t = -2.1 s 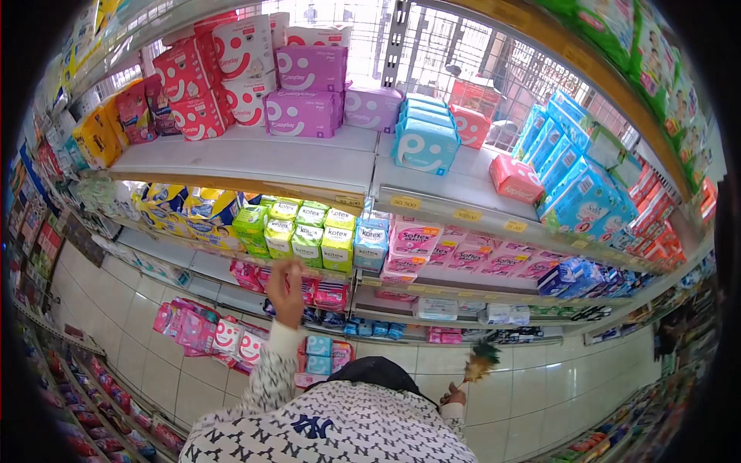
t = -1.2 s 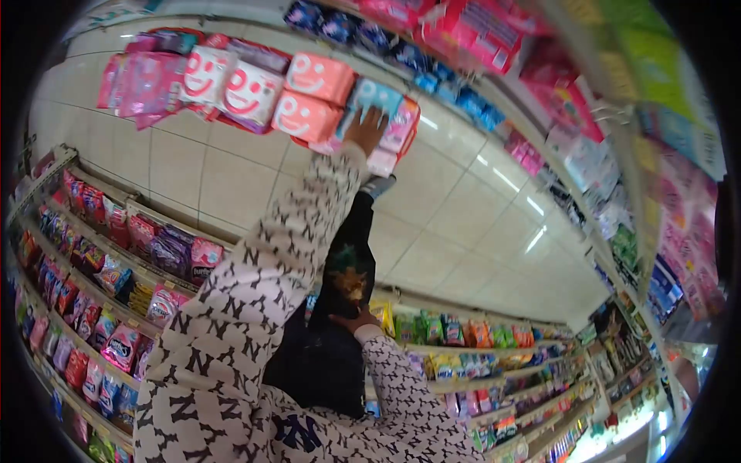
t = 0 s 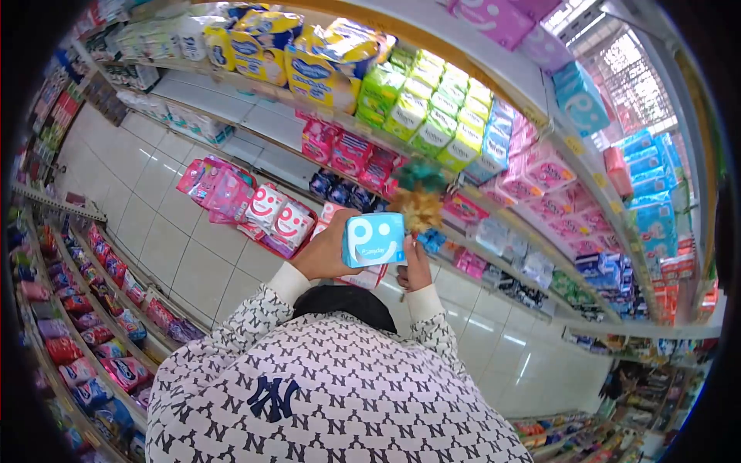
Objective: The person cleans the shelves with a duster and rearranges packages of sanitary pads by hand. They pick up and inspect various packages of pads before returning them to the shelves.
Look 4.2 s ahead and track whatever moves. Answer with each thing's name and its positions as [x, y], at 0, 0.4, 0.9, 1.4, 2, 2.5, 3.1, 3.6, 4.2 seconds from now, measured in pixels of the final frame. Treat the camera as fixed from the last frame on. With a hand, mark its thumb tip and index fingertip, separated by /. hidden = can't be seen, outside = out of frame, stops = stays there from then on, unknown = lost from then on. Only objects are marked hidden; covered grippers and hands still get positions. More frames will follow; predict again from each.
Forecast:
green and brown feather duster: [418, 206] [409, 214] [422, 214] [365, 228] [444, 218] [414, 208] [387, 230] [394, 211] [392, 226]
blue smiley pad pack: [375, 240] [344, 227] [358, 255] [320, 238] [358, 249] [356, 242] [346, 241] [351, 253] [367, 243]
left hand: [364, 270]/[359, 215] [340, 254]/[320, 205] [351, 291]/[339, 226] [328, 254]/[318, 222] [339, 273]/[348, 249] [355, 279]/[328, 218] [347, 277]/[328, 221] [351, 268]/[334, 225] [372, 256]/[367, 223]
right hand: [408, 237]/[401, 244] [414, 255]/[406, 254] [394, 251]/[390, 246] [391, 276]/[391, 267] [416, 256]/[406, 250] [401, 254]/[402, 246] [403, 271]/[401, 267] [387, 263]/[392, 251] [423, 273]/[423, 265]

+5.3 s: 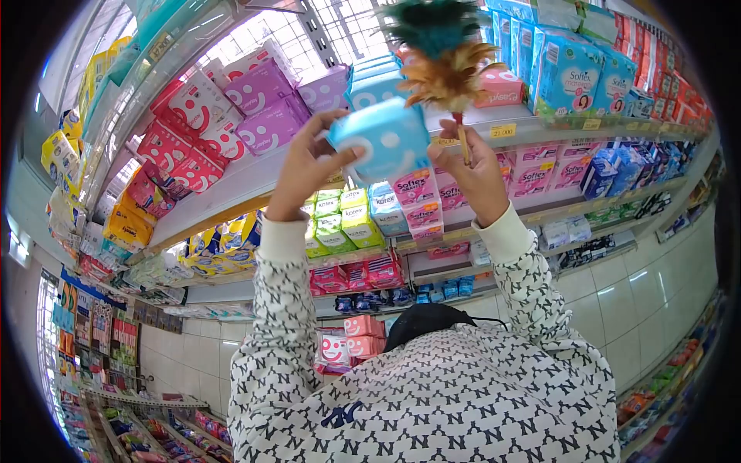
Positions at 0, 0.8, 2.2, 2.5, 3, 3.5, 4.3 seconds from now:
green and brown feather duster: [445, 64] [515, 157] [497, 327] [430, 323] [423, 329] [365, 332] [386, 301]
blue smiley pad pack: [381, 140] [378, 114] hidden hidden hidden hidden [384, 106]
blue smiley pad pack: [398, 343] [398, 343] [398, 343] [398, 343] [402, 348] [350, 368] [315, 345]
left hand: [362, 150]/[349, 116] [369, 123]/[359, 95] [394, 378]/[398, 384] [400, 418]/[394, 413] [401, 430]/[395, 422] [347, 375]/[349, 363] [322, 366]/[306, 342]
right hand: [436, 150]/[441, 131] [492, 216]/[491, 210] [483, 357]/[487, 361] [410, 347]/[420, 347] [407, 351]/[419, 346] [367, 369]/[377, 363] [395, 342]/[396, 335]

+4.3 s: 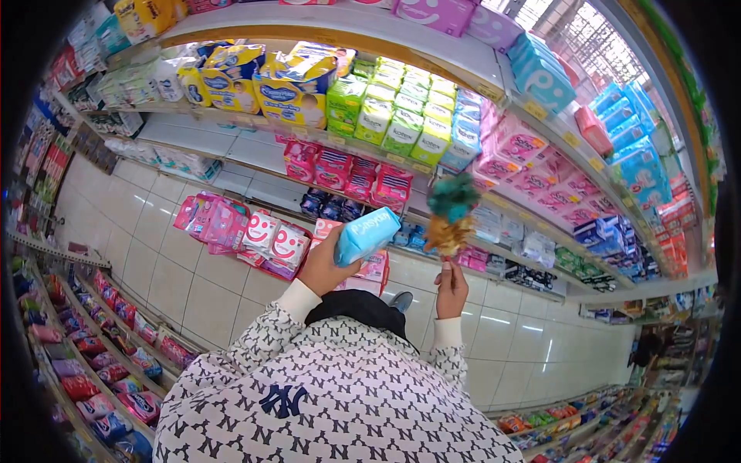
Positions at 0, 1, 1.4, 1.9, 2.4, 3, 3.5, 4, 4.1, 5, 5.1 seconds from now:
green and brown feather duster: [449, 222] [377, 197] [411, 190] [543, 152] [614, 134] [602, 171] [640, 214] [558, 264] [509, 273] [376, 343] [395, 335]
blue smiley pad pack: [367, 236] [336, 223] [358, 235] [489, 195] [572, 95] [559, 99] [555, 98] stops
blue smiley pad pack: [358, 250] [358, 250] [358, 250] [358, 250] [358, 250] [358, 250] [358, 250] [358, 250] [358, 250] [371, 264] [380, 282]
left hand: [359, 264]/[349, 228] [315, 248]/[340, 235] [338, 258]/[352, 238] [485, 195]/[479, 154] [575, 97]/[566, 62] [559, 103]/[559, 69] [569, 90]/[545, 54] [521, 183]/[517, 174] [455, 223]/[450, 215] [370, 273]/[377, 249] [375, 291]/[385, 265]
right hand: [442, 266]/[438, 259] [406, 231]/[403, 231] [434, 224]/[434, 231] [511, 204]/[512, 200] [591, 169]/[584, 161] [583, 199]/[576, 192] [615, 196]/[609, 186] [540, 263]/[535, 262] [485, 285]/[481, 291] [368, 359]/[381, 369] [384, 350]/[398, 358]

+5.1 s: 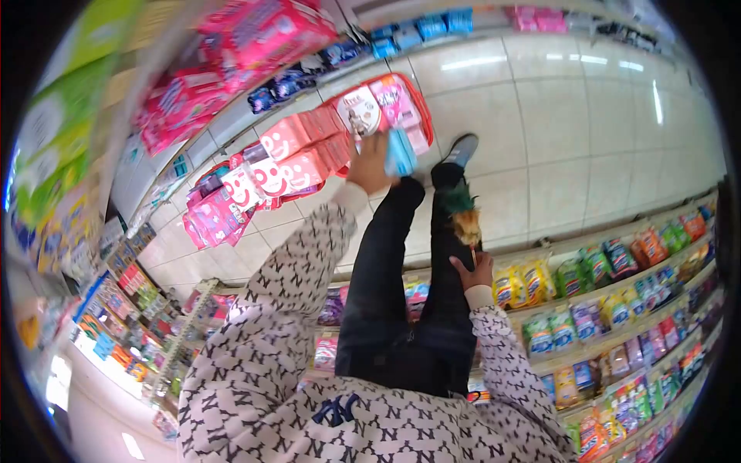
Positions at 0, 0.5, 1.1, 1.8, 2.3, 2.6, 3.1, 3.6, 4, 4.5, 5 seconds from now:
green and brown feather duster: [464, 220] [273, 248] [143, 273] [103, 361] [183, 351] [202, 371] [102, 408] [199, 349] [141, 337] [134, 359] [152, 343]
blue smiley pad pack: [398, 153] [318, 302] [159, 367] [204, 383] [186, 374] [183, 390] [204, 365] [185, 385] [184, 403] [204, 367] [191, 384]
left hand: [397, 178]/[384, 130] [302, 379]/[189, 306] [190, 396]/[139, 377] [240, 449]/[155, 395] [207, 397]/[166, 389] [209, 406]/[170, 408] [250, 436]/[166, 413] [220, 409]/[167, 392] [223, 421]/[167, 413] [218, 417]/[181, 382] [219, 403]/[177, 398]
right hand: [451, 260]/[479, 255] [321, 348]/[336, 321] [247, 355]/[246, 313] [209, 402]/[203, 372] [268, 413]/[255, 393] [252, 421]/[245, 401] [197, 426]/[190, 399] [268, 401]/[266, 377] [229, 395]/[233, 361] [228, 404]/[205, 388] [276, 410]/[275, 387]

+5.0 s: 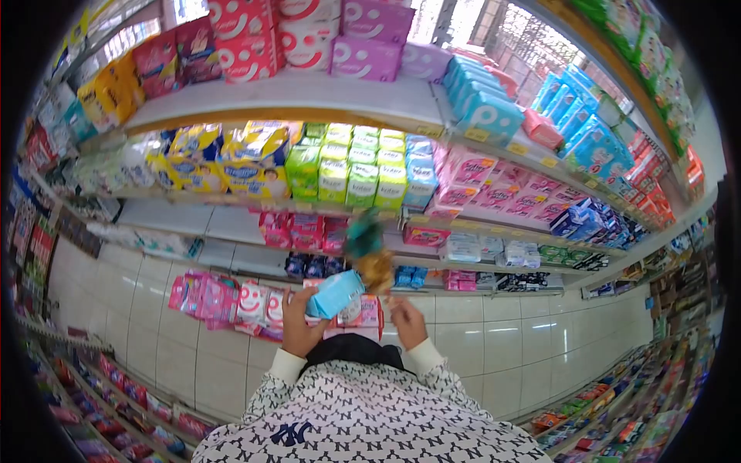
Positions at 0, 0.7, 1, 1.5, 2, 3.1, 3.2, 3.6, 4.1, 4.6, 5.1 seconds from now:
green and brown feather duster: [372, 260] [553, 189] [594, 182] [598, 221] [597, 217] [590, 242] [575, 256] [492, 316] [346, 282] [345, 288] [326, 284]
blue smiley pad pack: [336, 294] [485, 220] [541, 134] [482, 43] [478, 45] [475, 47] stops
coral pink smiley pad pack: hidden [318, 313] [318, 313] [318, 313] [318, 313] [318, 313] [318, 313] [318, 313] [318, 313] [322, 313] [316, 337]
left hand: [330, 318]/[316, 293] [486, 230]/[472, 165] [545, 143]/[536, 102] [482, 43]/[475, 22] [474, 42]/[478, 29] [474, 42]/[476, 23] [488, 48]/[485, 27] [332, 274]/[326, 269] [303, 325]/[301, 326] [316, 319]/[312, 318] [286, 333]/[296, 324]
right hand: [393, 308]/[390, 305] [517, 235]/[517, 222] [577, 217]/[562, 198] [579, 240]/[570, 234] [578, 234]/[571, 229] [573, 263]/[562, 257] [557, 279]/[546, 276] [463, 349]/[466, 340] [347, 310]/[351, 310] [339, 314]/[343, 312] [339, 321]/[339, 316]

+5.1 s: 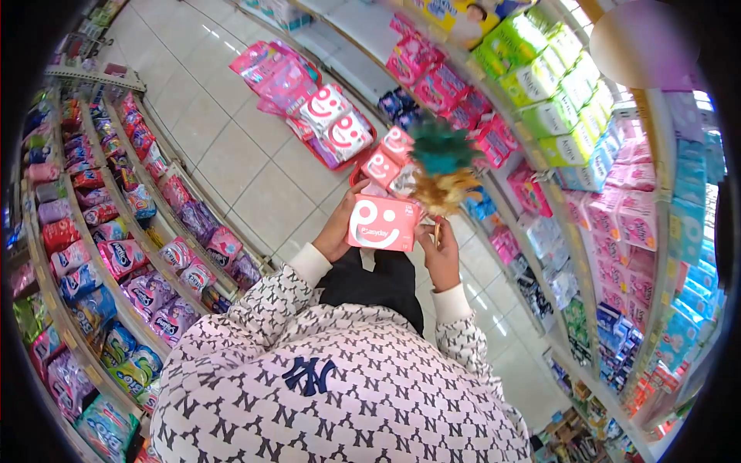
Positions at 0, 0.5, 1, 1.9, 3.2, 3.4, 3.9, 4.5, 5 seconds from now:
green and brown feather duster: [443, 176] [504, 170] [515, 148] [470, 166] [424, 223] [514, 199] [540, 218] [635, 309] [633, 394]
coral pink smiley pad pack: [383, 222] [409, 187] [424, 207] [412, 191] [415, 213] [449, 237] [505, 238] [616, 320] [660, 355]
left hand: [352, 191]/[369, 185] [338, 153]/[372, 133] [356, 173]/[399, 152] [389, 218]/[388, 179] [407, 242]/[411, 194] [424, 262]/[440, 221] [489, 261]/[499, 221] [628, 311]/[633, 282] [672, 366]/[686, 321]
right hand: [423, 228]/[425, 219] [489, 256]/[484, 243] [459, 219]/[461, 199] [476, 229]/[473, 219] [459, 271]/[463, 254] [493, 244]/[474, 237] [520, 265]/[510, 253] [600, 341]/[627, 325] [655, 365]/[662, 348]

